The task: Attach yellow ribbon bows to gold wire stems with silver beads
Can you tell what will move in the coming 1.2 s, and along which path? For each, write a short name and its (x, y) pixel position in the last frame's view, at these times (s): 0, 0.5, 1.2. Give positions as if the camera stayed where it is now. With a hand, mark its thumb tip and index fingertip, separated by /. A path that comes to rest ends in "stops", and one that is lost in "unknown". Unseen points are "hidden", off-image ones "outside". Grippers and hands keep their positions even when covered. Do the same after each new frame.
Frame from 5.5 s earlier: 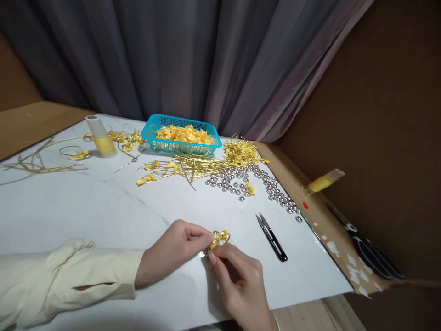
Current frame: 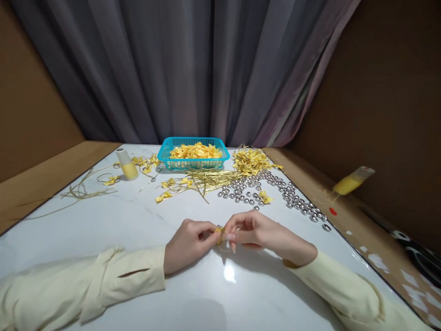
right hand: (224, 236)/(228, 241) (222, 228)/(227, 234) (227, 255)/(241, 260)

